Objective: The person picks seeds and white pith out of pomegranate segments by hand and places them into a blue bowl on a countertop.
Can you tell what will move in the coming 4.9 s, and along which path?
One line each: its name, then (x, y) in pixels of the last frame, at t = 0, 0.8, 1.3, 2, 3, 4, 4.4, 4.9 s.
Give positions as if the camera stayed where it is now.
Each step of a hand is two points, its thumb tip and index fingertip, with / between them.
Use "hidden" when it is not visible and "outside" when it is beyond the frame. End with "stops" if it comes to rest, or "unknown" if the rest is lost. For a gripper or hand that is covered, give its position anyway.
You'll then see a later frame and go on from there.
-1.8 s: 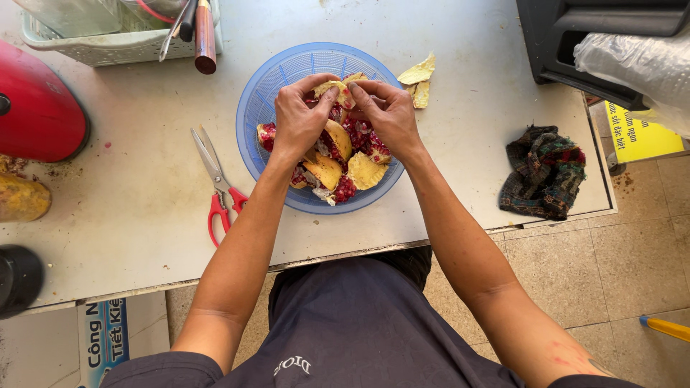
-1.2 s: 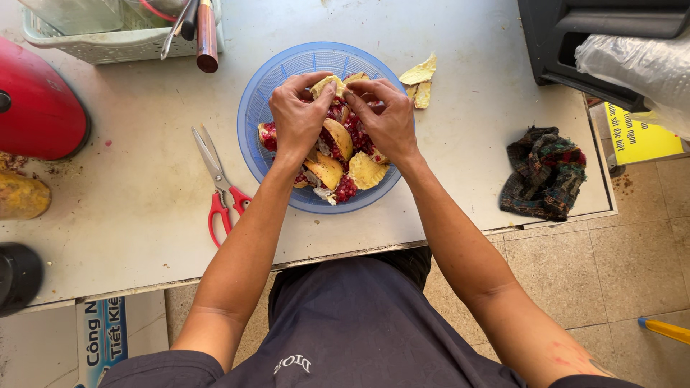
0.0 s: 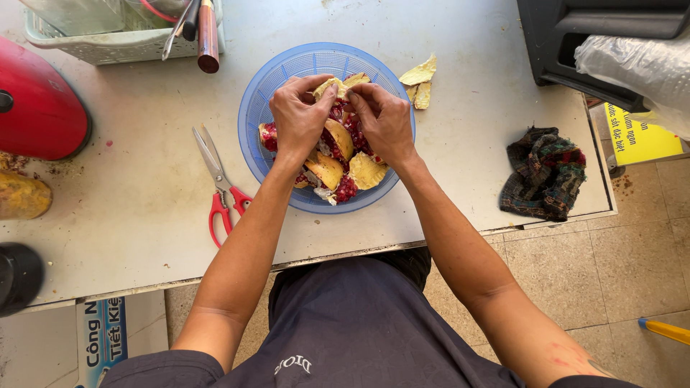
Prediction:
small pomegranate segment with pale yellow rind: (331, 87) (338, 94) (341, 97) (340, 96) (337, 95) (341, 93) stops
left hand: (332, 86)/(330, 75) (336, 74)/(337, 77) (338, 83)/(338, 90) (334, 77)/(335, 85) (331, 73)/(339, 93) (333, 76)/(336, 91) (333, 74)/(338, 90) (339, 75)/(349, 80)
right hand: (351, 94)/(349, 90) (357, 91)/(355, 86) (359, 90)/(351, 91) (360, 85)/(351, 98) (358, 87)/(347, 96) (348, 96)/(350, 87) (364, 82)/(351, 87) (358, 85)/(351, 91)

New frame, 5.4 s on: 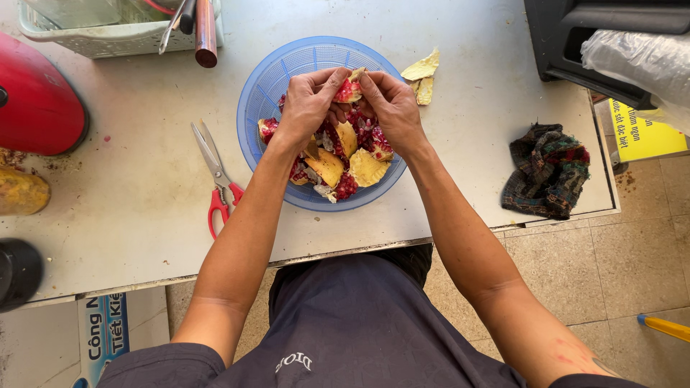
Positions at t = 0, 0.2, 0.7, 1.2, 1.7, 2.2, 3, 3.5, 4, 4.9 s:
small pomegranate segment with pale yellow rind: (347, 91) (348, 90) (340, 83) (346, 81) (344, 82) (345, 83) (343, 78) (340, 76) (338, 82) (345, 90)
left hand: (345, 71)/(354, 74) (345, 70)/(351, 70) (340, 68)/(331, 66) (350, 79)/(355, 71) (343, 76)/(350, 74) (338, 69)/(343, 77) (343, 82)/(348, 77) (335, 77)/(340, 67) (321, 73)/(326, 63) (340, 83)/(342, 79)
right hand: (363, 78)/(352, 82) (364, 81)/(354, 81) (361, 84)/(354, 75) (361, 84)/(355, 84) (358, 85)/(351, 83) (349, 92)/(349, 75) (359, 85)/(355, 73) (357, 82)/(356, 67) (363, 78)/(354, 68) (354, 87)/(350, 82)

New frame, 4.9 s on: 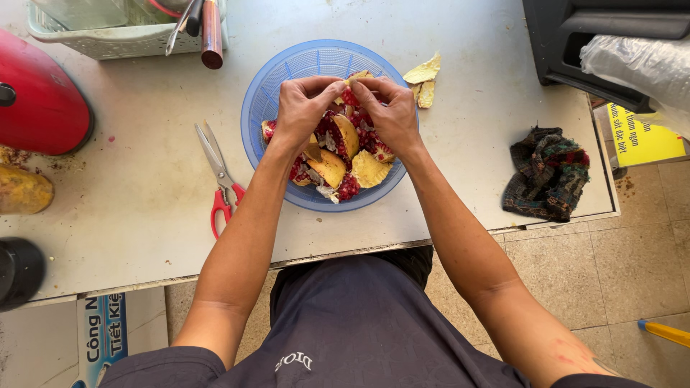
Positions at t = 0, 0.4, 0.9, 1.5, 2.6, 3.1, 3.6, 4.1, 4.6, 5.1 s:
small pomegranate segment with pale yellow rind: (346, 92) (342, 87) (341, 88) (348, 87) (351, 89) (353, 83) (359, 84) (357, 86) (351, 83) (346, 80)
left hand: (341, 84)/(343, 80) (332, 77)/(339, 72) (333, 77)/(341, 75) (337, 80)/(344, 78) (341, 86)/(346, 78) (342, 83)/(343, 71) (344, 85)/(347, 75) (343, 85)/(346, 74) (334, 81)/(339, 73) (328, 76)/(333, 74)
right hand: (355, 88)/(351, 83) (358, 82)/(355, 73) (353, 89)/(350, 81) (346, 88)/(349, 70) (359, 80)/(351, 80) (357, 85)/(356, 72) (356, 85)/(355, 65) (355, 87)/(357, 60) (359, 87)/(360, 54) (356, 87)/(357, 65)

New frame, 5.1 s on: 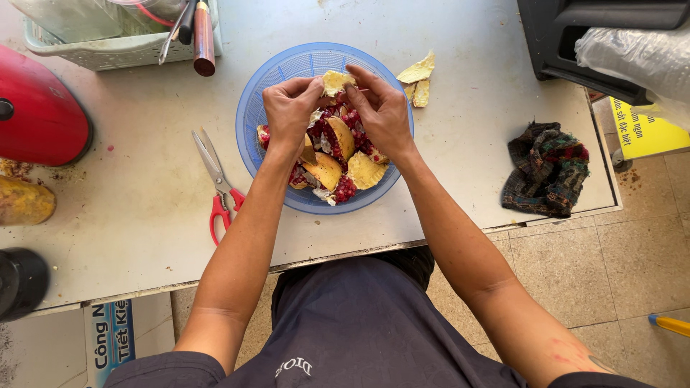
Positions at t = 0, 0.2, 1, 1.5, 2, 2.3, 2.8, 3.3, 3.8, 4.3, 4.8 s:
small pomegranate segment with pale yellow rind: (336, 82) (331, 83) (329, 77) (414, 78) (449, 107) stops
pomegranate chunk full of dark red seeds: hidden hidden (355, 86) (355, 86) (355, 86) (357, 86) (333, 74) (331, 85) (334, 82) (331, 87) (335, 90)
left hand: (320, 78)/(325, 77) (315, 77)/(322, 80) (325, 78)/(320, 64) (405, 61)/(407, 55) (368, 89)/(355, 66) (359, 99)/(355, 75) (336, 62)/(343, 63) (338, 72)/(338, 66) (334, 80)/(337, 57) (336, 98)/(339, 58) (339, 100)/(340, 61)
right hand: (348, 89)/(348, 66) (345, 90)/(345, 70) (361, 82)/(358, 61) (449, 72)/(452, 51) (394, 98)/(388, 88) (384, 130)/(380, 119) (427, 92)/(428, 77) (364, 89)/(362, 80) (414, 79)/(413, 67) (361, 84)/(358, 91) (363, 84)/(357, 93)

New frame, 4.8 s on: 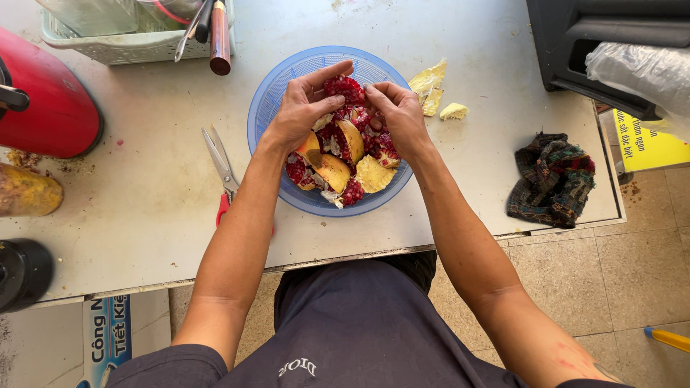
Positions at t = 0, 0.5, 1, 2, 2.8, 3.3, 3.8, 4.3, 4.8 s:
pomegranate chunk full of dark red seeds: (344, 91) (342, 92) (342, 91) (350, 92) (354, 95) (353, 93) (356, 91) (348, 93) (327, 89)
left hand: (345, 102)/(348, 63) (344, 103)/(348, 65) (340, 98)/(344, 69) (345, 99)/(349, 66) (348, 103)/(355, 68) (346, 102)/(354, 62) (347, 104)/(345, 48) (346, 86)/(349, 76) (332, 77)/(340, 66)

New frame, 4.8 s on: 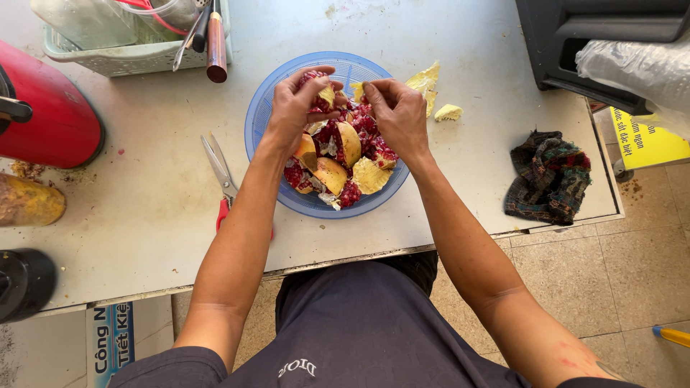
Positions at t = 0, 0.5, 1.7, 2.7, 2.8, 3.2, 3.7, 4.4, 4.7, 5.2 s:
pomegranate chunk full of dark red seeds: (318, 92) (330, 89) (351, 90) (349, 89) (348, 91) (350, 91) (334, 91) (331, 95) stops
torn scrap of yellow pomegranate peel: (358, 92) (379, 78) (417, 86) stops
left hand: (326, 80)/(334, 69) (351, 103)/(348, 73) (359, 110)/(352, 70) (357, 108)/(353, 70) (358, 109)/(353, 71) (358, 112)/(354, 69) (352, 95)/(350, 83) (354, 98)/(350, 89) stops
right hand: (368, 88)/(366, 89) (389, 77)/(383, 78) (377, 78)/(363, 84) (365, 81)/(356, 80) (362, 86)/(358, 82) (373, 82)/(361, 82) (360, 93)/(355, 87) (361, 89)/(354, 93) (367, 85)/(361, 86) (358, 89)/(357, 95)

